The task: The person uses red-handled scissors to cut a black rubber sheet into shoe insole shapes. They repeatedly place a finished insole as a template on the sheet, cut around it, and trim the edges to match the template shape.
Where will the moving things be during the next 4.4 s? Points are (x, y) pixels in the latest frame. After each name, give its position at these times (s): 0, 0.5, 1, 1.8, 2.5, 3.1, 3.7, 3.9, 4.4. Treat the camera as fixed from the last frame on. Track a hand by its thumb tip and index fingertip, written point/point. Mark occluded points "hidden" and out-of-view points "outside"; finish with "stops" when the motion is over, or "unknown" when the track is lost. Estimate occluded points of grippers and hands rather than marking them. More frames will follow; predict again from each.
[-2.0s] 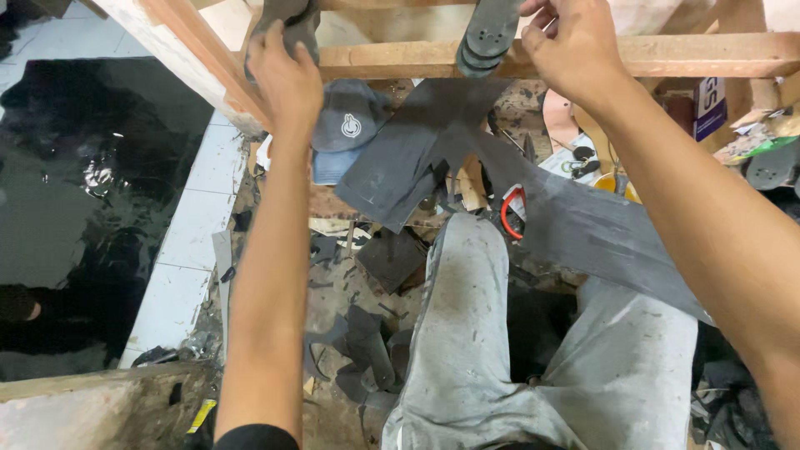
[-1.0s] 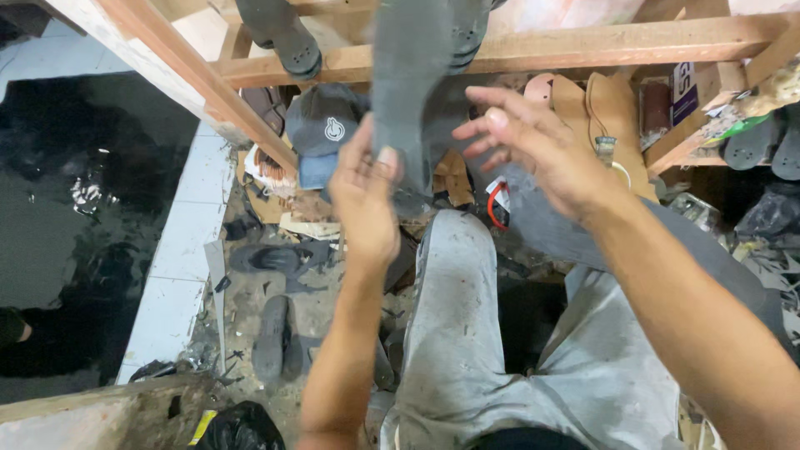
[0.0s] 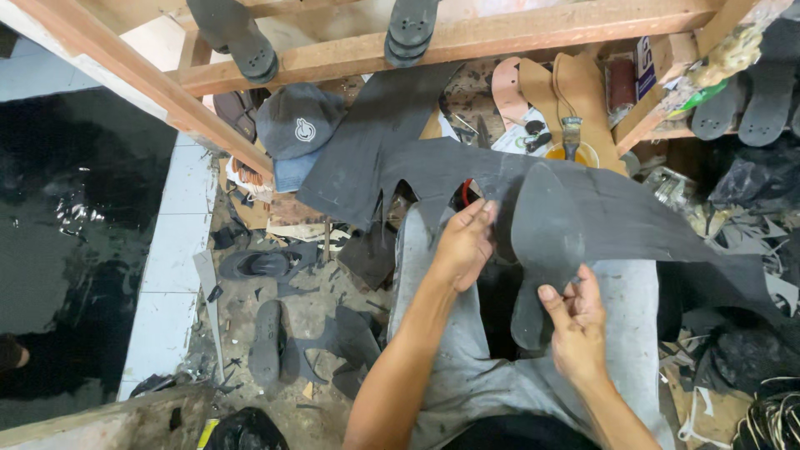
dark grey pointed insole: (545, 250) (541, 247) (527, 245) (522, 246) (514, 256) (479, 262) (477, 302) (480, 304) (491, 290)
black rubber sheet: (594, 212) (588, 216) (575, 200) (569, 205) (573, 214) (546, 225) (516, 255) (519, 258) (529, 242)
red-handled scissors: (468, 191) (468, 191) (468, 191) (468, 191) (468, 191) (468, 191) (482, 167) (484, 154) (536, 214)
left hand: (490, 209)/(500, 202) (505, 209)/(519, 205) (487, 198)/(501, 195) (484, 200)/(498, 194) (510, 229)/(509, 210) (482, 244)/(488, 244) (485, 284)/(487, 282) (487, 287)/(489, 283) (477, 252)/(482, 253)
right hand: (542, 287)/(563, 260) (538, 281)/(549, 269) (528, 277)/(540, 265) (521, 277)/(533, 266) (537, 261)/(532, 267) (519, 283)/(522, 300) (479, 188)/(489, 161) (476, 170)/(486, 158) (541, 258)/(555, 221)

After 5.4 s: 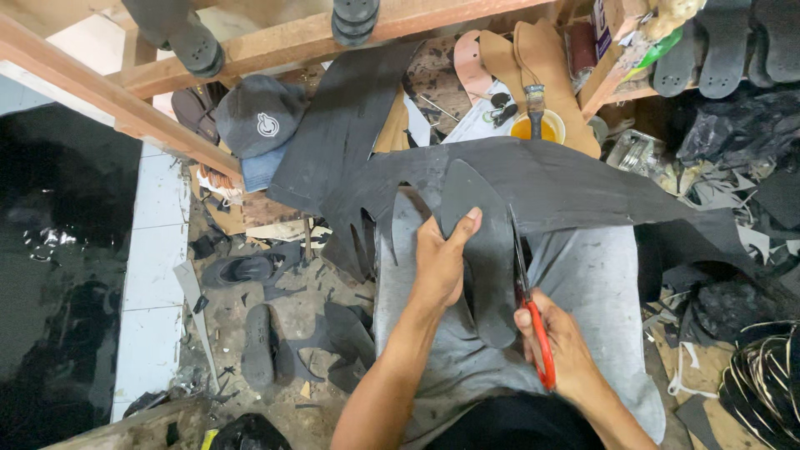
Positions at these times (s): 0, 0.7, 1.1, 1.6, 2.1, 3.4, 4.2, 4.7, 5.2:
dark grey pointed insole: (482, 247) (459, 233) (435, 220) (419, 203) (416, 203) (420, 198) (420, 191) (405, 208) (369, 171)
black rubber sheet: (550, 188) (538, 190) (526, 208) (519, 203) (506, 187) (534, 190) (557, 192) (552, 195) (546, 201)
red-handled scissors: (528, 300) (505, 273) (517, 310) (502, 268) (459, 224) (474, 195) (504, 213) (504, 238) (472, 223)
left hand: (475, 216)/(475, 203) (458, 214)/(457, 194) (432, 188)/(428, 165) (419, 173)/(414, 152) (411, 164)/(408, 162) (428, 173)/(425, 165) (434, 184)/(427, 166) (423, 220)/(421, 209) (401, 182)/(396, 165)
right hand: (520, 309)/(523, 328) (509, 278)/(502, 303) (563, 299)/(511, 346) (525, 267)/(496, 298) (467, 231)/(451, 255) (485, 192)/(477, 231) (516, 205)/(525, 253) (514, 236)/(523, 275) (478, 229)/(478, 254)

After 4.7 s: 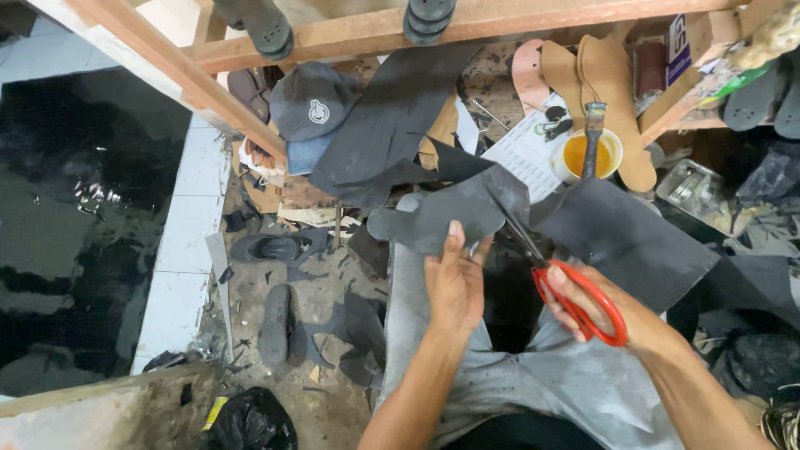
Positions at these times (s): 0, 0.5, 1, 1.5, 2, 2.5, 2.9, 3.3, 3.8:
dark grey pointed insole: (444, 219) (414, 179) (418, 161) (426, 160) (424, 151) (418, 136) (420, 148) (417, 150) (407, 152)
red-handled scissors: (544, 266) (514, 245) (516, 241) (503, 228) (505, 229) (503, 231) (499, 231) (506, 231) (498, 244)
left hand: (460, 234)/(459, 222) (444, 193)/(441, 176) (435, 174)/(435, 161) (446, 185)/(444, 167) (444, 185)/(445, 167) (433, 175)/(431, 151) (434, 191)/(431, 164) (428, 194)/(428, 166) (422, 197)/(420, 169)
right hand: (552, 263)/(555, 304) (517, 252)/(512, 276) (520, 250)/(526, 282) (509, 234)/(501, 268) (511, 236)/(518, 275) (511, 235)/(496, 267) (502, 235)/(498, 266) (510, 238)/(521, 274) (504, 250)/(503, 277)

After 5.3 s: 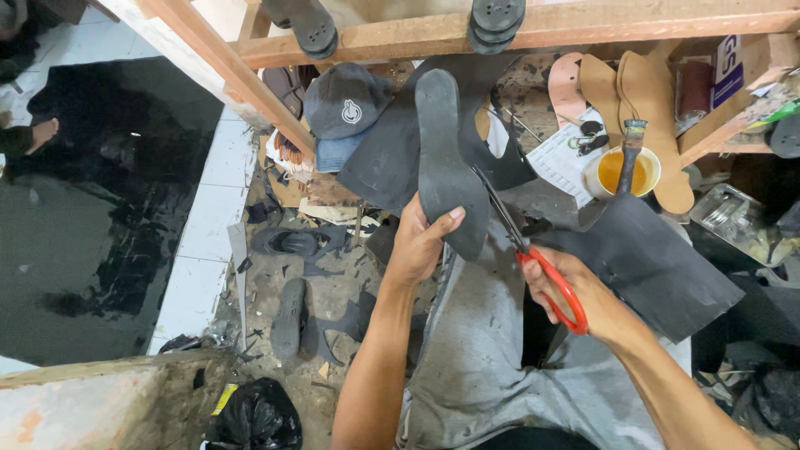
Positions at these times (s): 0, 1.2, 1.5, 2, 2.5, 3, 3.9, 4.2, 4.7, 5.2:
dark grey pointed insole: (448, 167) (465, 204) (439, 202) (447, 176) (459, 244) (462, 225) (488, 241) (491, 258) (466, 250) (347, 324)
black rubber sheet: (635, 256) (630, 244) (622, 241) (609, 248) (613, 228) (571, 196) stops
red-handled scissors: (525, 252) (551, 198) (546, 207) (518, 259) (544, 194) (517, 140) stops
left hand: (458, 212)/(455, 183) (468, 248)/(470, 219) (444, 240)/(447, 216) (454, 223)/(454, 190) (450, 222)/(453, 209) (449, 206)/(445, 165) (480, 212)/(485, 209) (488, 224)/(495, 226) (463, 250)/(467, 249) (351, 313)/(344, 311)
right hand: (530, 261)/(529, 283) (509, 237)/(524, 227) (517, 232)/(520, 242) (520, 271)/(520, 292) (536, 196)/(538, 231) (504, 158)/(518, 166) (489, 183)/(490, 174) (490, 175)/(484, 170) (485, 168)/(480, 169) (548, 133)/(537, 129)

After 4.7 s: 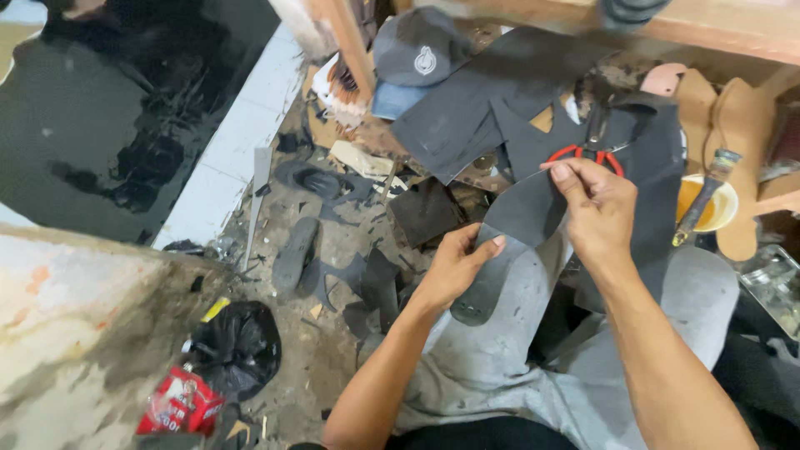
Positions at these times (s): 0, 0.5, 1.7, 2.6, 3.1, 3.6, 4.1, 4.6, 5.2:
dark grey pointed insole: (509, 240) (357, 277) (387, 296) stops
black rubber sheet: (650, 206) (650, 206) (627, 256) (614, 253) (648, 310) (654, 326) (654, 326) (654, 326) (677, 333)
red-handled scissors: (590, 144) (590, 144) (621, 158) (739, 298) (759, 323) (716, 339) (670, 341) (711, 353) (610, 350)
left hand: (502, 239)/(504, 240) (362, 268)/(354, 265) (614, 275)/(562, 245) (573, 279)/(573, 244) (588, 243)/(586, 210) (597, 300)/(583, 247) (579, 243)/(583, 236) (531, 220)/(526, 212) (634, 210)/(621, 208)
right hand: (558, 162)/(550, 163) (628, 146)/(616, 138) (596, 173)/(614, 166) (694, 309)/(714, 291) (722, 351)/(759, 314) (703, 364)/(739, 311) (658, 367)/(676, 318) (692, 356)/(679, 328) (635, 350)/(568, 327)

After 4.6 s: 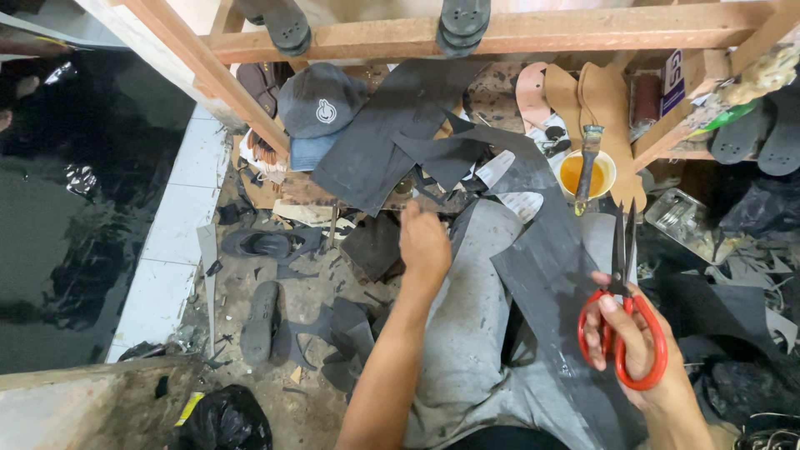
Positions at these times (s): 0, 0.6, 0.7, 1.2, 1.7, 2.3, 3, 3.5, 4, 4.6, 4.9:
black rubber sheet: (556, 281) (582, 284) (589, 301) (585, 292) (598, 308) (630, 261) (464, 296) (436, 294) (469, 230) (538, 246) (547, 257)
red-handled scissors: (619, 294) (534, 317) (528, 302) (506, 277) (494, 320) (662, 314) (539, 173) (493, 144) stops
dark grey pointed insole: (280, 20) (280, 20) (280, 20) (280, 20) (280, 20) (280, 20) (280, 20) (280, 20) (280, 20) (280, 20) outside
left hand: (448, 220)/(443, 214) (525, 188)/(516, 189) (516, 199)/(507, 199) (490, 198)/(480, 193) (447, 194)/(443, 187) (579, 314)/(565, 247) (379, 261)/(385, 261) (369, 265)/(361, 253) (405, 224)/(411, 214) (478, 237)/(447, 195) (330, 24)/(285, 6)
right hand: (608, 301)/(596, 279) (556, 311)/(501, 308) (551, 294)/(494, 298) (535, 274)/(483, 274) (503, 313)/(472, 325) (629, 327)/(630, 304) (518, 179)/(530, 166) (489, 149)/(500, 132) outside (439, 42)/(448, 31) (460, 41)/(465, 33)

